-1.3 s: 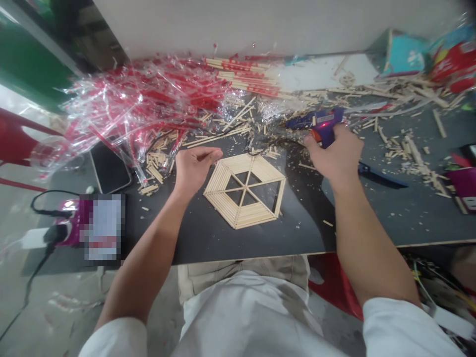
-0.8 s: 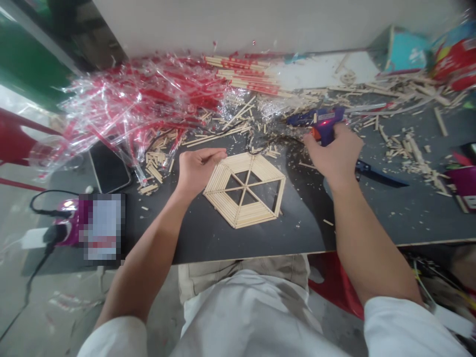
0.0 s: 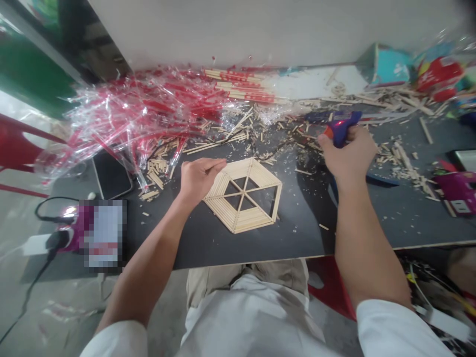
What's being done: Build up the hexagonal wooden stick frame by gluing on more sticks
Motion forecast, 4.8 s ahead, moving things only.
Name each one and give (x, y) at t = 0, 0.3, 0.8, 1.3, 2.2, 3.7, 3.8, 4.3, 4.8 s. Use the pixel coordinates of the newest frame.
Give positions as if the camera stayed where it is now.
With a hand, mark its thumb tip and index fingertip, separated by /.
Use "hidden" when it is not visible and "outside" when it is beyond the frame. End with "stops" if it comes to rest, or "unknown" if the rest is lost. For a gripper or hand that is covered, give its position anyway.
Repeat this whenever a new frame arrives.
hexagonal wooden stick frame: (243, 193) (243, 193) (244, 193) (239, 196) (242, 199) (261, 210) (261, 210) (261, 210) (248, 214)
blue hot glue gun: (339, 125) (321, 136) stops
long wooden stick: hidden hidden hidden hidden hidden (236, 113) (227, 112) (229, 164) (242, 175)
left hand: (222, 163)/(227, 165) (222, 162)/(221, 169) (212, 158)/(216, 159) (210, 158)/(218, 158) (205, 174)/(217, 158) (237, 115)/(232, 120) (232, 109)/(228, 115) (231, 167)/(232, 164) (239, 176)/(244, 174)
right hand: (319, 142)/(335, 134) (312, 145)/(321, 133) (267, 163)/(264, 167) (260, 184)/(257, 173) (271, 170)/(276, 176) (275, 156)/(270, 147) (274, 160)/(267, 149) (260, 174)/(253, 168) (253, 178)/(254, 174)

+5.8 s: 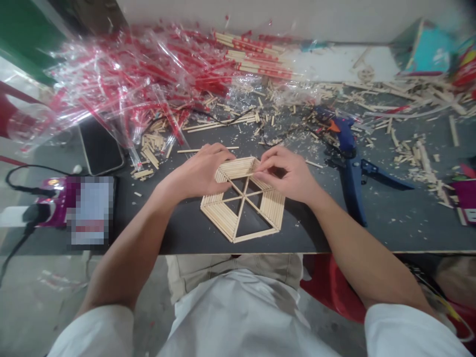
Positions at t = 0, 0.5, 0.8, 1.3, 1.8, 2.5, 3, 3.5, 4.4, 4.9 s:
left hand: (230, 185)/(237, 162) (246, 170)/(246, 164) (244, 166)/(244, 167) (243, 166)/(241, 166) (243, 166)/(240, 166) (240, 163)/(238, 163) (237, 160)/(235, 163) (234, 160)/(234, 163) (242, 177)/(240, 181) (243, 176)/(238, 183)
right hand: (252, 174)/(256, 176) (259, 166)/(262, 170) (265, 161)/(262, 165) (293, 149)/(285, 162) (288, 154)/(284, 167) (275, 153)/(271, 162) (259, 168)/(261, 171) (255, 172)/(256, 177) stops

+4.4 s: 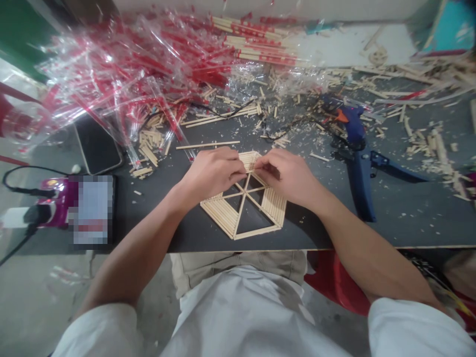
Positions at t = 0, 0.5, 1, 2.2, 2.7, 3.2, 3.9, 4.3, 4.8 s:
hexagonal wooden stick frame: (245, 192) (245, 192) (245, 193) (242, 189) (239, 187) (239, 189) (241, 192) (235, 156) (237, 156)
short wooden stick piece: hidden hidden hidden hidden (246, 157) (246, 157) (234, 131) (227, 107) (248, 121)
left hand: (244, 173)/(241, 177) (245, 172)/(239, 179) (246, 171)/(239, 178) (244, 168)/(244, 169) (244, 166)/(240, 167) (245, 167)/(240, 168) (229, 136)/(230, 141) (223, 109)/(226, 118) (245, 125)/(250, 128)
right hand: (255, 170)/(256, 174) (254, 171)/(255, 172) (252, 171)/(254, 173) (255, 170)/(255, 168) (254, 166)/(252, 165) (251, 167)/(251, 167) (244, 239)/(236, 227) (245, 193)/(234, 188) (340, 192)/(394, 162)

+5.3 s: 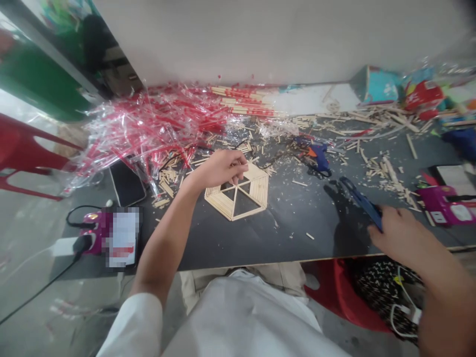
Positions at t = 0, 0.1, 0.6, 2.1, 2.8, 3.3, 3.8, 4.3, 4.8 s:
blue-handled cutters: (364, 203) (366, 210) (280, 174) (267, 173) (267, 173) (266, 175) (265, 174) (264, 173) (276, 164)
left hand: (246, 168)/(244, 173) (247, 170)/(245, 173) (248, 167)/(244, 172) (251, 165)/(243, 179) (251, 164)/(242, 179) (250, 165)/(242, 179) (250, 165)/(242, 179) (247, 166)/(240, 181) (239, 168)/(231, 182)
right hand: (367, 217)/(369, 212) (361, 221)/(363, 223) (275, 188)/(271, 187) (264, 189)/(263, 181) (263, 189)/(261, 182) (262, 190)/(260, 187) (260, 185)/(270, 195) (259, 181)/(273, 195) (272, 174)/(278, 190)

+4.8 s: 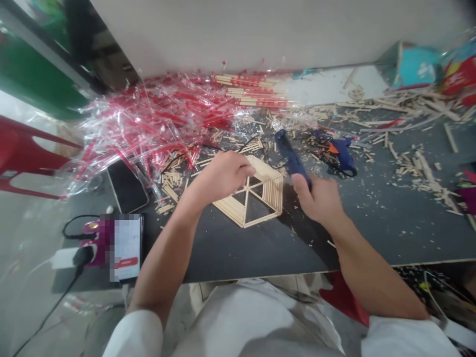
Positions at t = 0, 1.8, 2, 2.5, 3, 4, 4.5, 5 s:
blue hot glue gun: (341, 148) (341, 148) (341, 148) (339, 143) (356, 118) (318, 140) (314, 140) (312, 141)
blue-handled cutters: (295, 164) (297, 182) stops
short wooden stick piece: (251, 169) (241, 169) (234, 163) (241, 165) (248, 166) (264, 164) (263, 167) (263, 169)
left hand: (252, 170)/(243, 187) (245, 175)/(239, 181) (237, 168)/(231, 175) (229, 174)/(221, 181) (245, 168)/(240, 175) (263, 166)/(262, 165) (262, 171)/(262, 170) (261, 173)/(261, 172)
right hand: (289, 176)/(295, 192) (322, 234)/(306, 219) (329, 139)/(326, 141) (320, 151)/(344, 151) (338, 138)/(355, 123) (301, 158)/(312, 148) (301, 158)/(306, 144) (298, 160)/(305, 141)

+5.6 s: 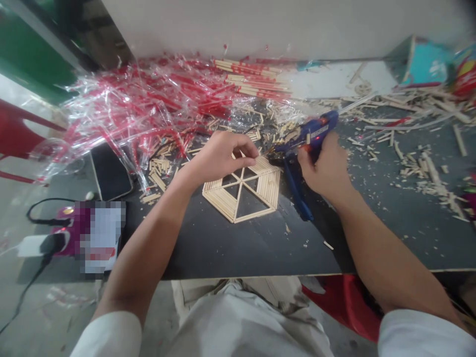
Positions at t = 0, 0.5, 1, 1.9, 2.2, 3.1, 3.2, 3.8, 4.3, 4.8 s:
blue hot glue gun: (313, 133) (314, 132) (316, 132) (321, 130) (320, 130) (318, 130) (318, 131) (346, 124) (334, 130) (338, 133)
short wooden stick piece: (257, 159) (258, 159) (260, 153) (256, 137) (258, 136) (258, 136) (258, 137) (263, 144) (245, 133) (213, 112)
left hand: (254, 161)/(255, 160) (255, 162)/(256, 161) (256, 157)/(257, 156) (257, 136)/(253, 141) (257, 136)/(254, 141) (259, 137)/(253, 141) (260, 137)/(253, 142) (269, 151)/(259, 152) (247, 144)/(242, 141) (220, 122)/(211, 121)
right hand: (297, 152)/(305, 139) (299, 153)/(305, 138) (298, 150)/(307, 137) (302, 146)/(310, 131) (301, 147)/(308, 135) (301, 146)/(310, 131) (301, 146)/(309, 130) (327, 139)/(344, 137) (339, 130)/(323, 133) (299, 157)/(304, 152)

